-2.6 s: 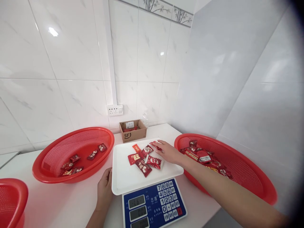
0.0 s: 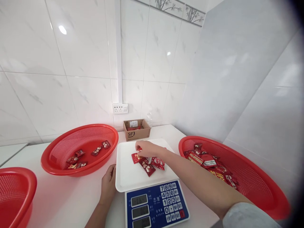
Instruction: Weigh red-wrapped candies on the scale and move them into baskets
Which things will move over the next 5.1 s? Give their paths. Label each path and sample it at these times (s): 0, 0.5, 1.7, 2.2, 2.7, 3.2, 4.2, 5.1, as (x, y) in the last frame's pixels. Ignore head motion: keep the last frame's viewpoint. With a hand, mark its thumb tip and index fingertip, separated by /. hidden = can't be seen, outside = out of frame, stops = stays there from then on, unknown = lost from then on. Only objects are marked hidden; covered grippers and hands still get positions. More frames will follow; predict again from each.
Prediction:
bright red flat candy packet: (162, 151) (162, 151) (162, 151) (162, 151) (162, 151) (162, 151) (162, 151) (154, 150)
slim orange-red candy packet: (139, 149) (135, 144) (214, 162) (196, 209) (206, 209) (205, 207) (198, 202) (201, 204)
red and gold candy packet: (135, 158) (138, 149) (212, 166) (197, 215) (208, 217) (208, 215) (202, 206) (206, 209)
left hand: (119, 167)/(121, 166) (118, 167)/(120, 166) (118, 167)/(120, 167) (116, 167)/(118, 168) (99, 163)/(103, 163) (155, 171)/(155, 164) (157, 178)/(161, 159) (155, 154)/(153, 145)
right hand: (135, 153)/(135, 149) (136, 145)/(137, 145) (209, 154)/(209, 153) (193, 197)/(191, 199) (200, 198)/(196, 196) (199, 197)/(194, 196) (195, 194)/(188, 195) (195, 193)/(188, 194)

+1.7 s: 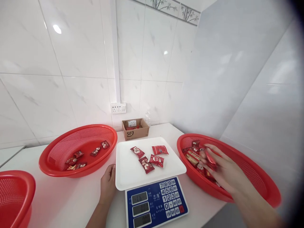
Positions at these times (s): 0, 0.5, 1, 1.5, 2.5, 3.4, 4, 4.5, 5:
bright red flat candy packet: (160, 150) (160, 150) (160, 150) (160, 150) (160, 150) (151, 149) stops
slim orange-red candy packet: (210, 158) (194, 204) (204, 203) (203, 202) (197, 197) (200, 199) (199, 199) (198, 189) (204, 179)
red and gold candy packet: (209, 161) (196, 210) (206, 211) (206, 209) (200, 202) (204, 205) (203, 205) (188, 199) (192, 184)
left hand: (117, 166)/(119, 166) (115, 167)/(118, 168) (98, 164)/(103, 164) (154, 170)/(155, 163) (156, 176)/(160, 157) (154, 153)/(152, 144) (156, 165)/(150, 149) (200, 210)/(190, 177) (171, 182)/(169, 168)
right hand: (205, 150)/(206, 150) (192, 193)/(189, 195) (198, 193)/(194, 192) (198, 193)/(192, 192) (193, 190)/(187, 191) (194, 189)/(187, 190) (194, 190)/(188, 193) (186, 180)/(180, 186) (194, 176)/(187, 168)

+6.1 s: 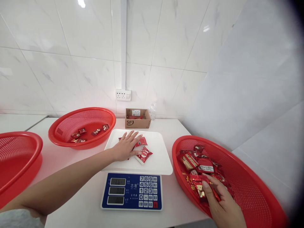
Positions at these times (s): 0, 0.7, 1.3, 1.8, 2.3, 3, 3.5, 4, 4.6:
red candy packet with round white label: (121, 139) (121, 141) (123, 147) (125, 149) stops
red and gold candy packet: (199, 187) (200, 187) (205, 184) hidden hidden hidden hidden hidden hidden
left hand: (143, 154)/(143, 137) (138, 149)/(137, 137) (135, 167)/(138, 147) (123, 168)/(127, 150) (121, 169)/(125, 152) (121, 169)/(124, 156) unknown
right hand: (204, 181)/(203, 176) (203, 182)/(203, 178) (209, 180)/(205, 175) (210, 177)/(209, 170) (212, 170)/(209, 168) (216, 163)/(213, 161) (211, 166)/(208, 164) (207, 164)/(207, 162) (212, 161)/(212, 159)

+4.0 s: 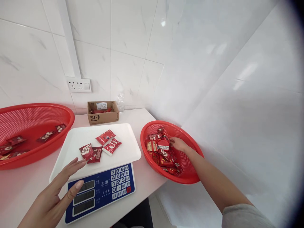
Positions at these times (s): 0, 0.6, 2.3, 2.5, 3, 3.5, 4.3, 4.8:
dark red candy packet: (96, 155) (96, 155) (96, 155) (96, 155) (96, 155) (96, 155) (98, 155) (79, 153)
red candy packet with round white label: (86, 151) (86, 151) (85, 153) (85, 146) (90, 144) (96, 143) (41, 149) hidden
small red and black candy: hidden (172, 141) hidden hidden hidden hidden (142, 168) (141, 170)
left hand: (79, 180)/(84, 160) (78, 183)/(82, 163) (79, 157)/(91, 153) (82, 148)/(91, 145) (109, 152)/(109, 136) (100, 145)/(102, 134) (95, 154)/(98, 147) (71, 141)/(79, 139)

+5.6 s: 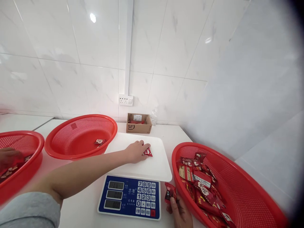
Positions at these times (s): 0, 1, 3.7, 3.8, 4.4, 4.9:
red and white candy packet: (148, 152) (100, 134) stops
small red and black candy: (170, 193) (170, 192) (138, 144) stops
red packet with yellow diamond: hidden hidden hidden hidden (203, 164) (159, 149)
left hand: (148, 156)/(150, 147) (95, 146)/(99, 141) unknown
right hand: (171, 196)/(168, 194) (171, 195)/(168, 194) (193, 169)/(193, 165) (194, 167)/(195, 164) (202, 158)/(203, 157) (168, 151)/(168, 156)

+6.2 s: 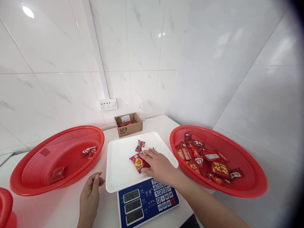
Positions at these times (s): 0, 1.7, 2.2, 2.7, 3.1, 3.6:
red packet with gold stripes: (185, 154) (185, 154) (184, 153) (201, 140) hidden hidden
right hand: (141, 170)/(139, 155) (190, 155)/(186, 149) (185, 151)/(184, 148) (200, 137)/(201, 135) (189, 142)/(188, 139) (179, 152)/(178, 146)

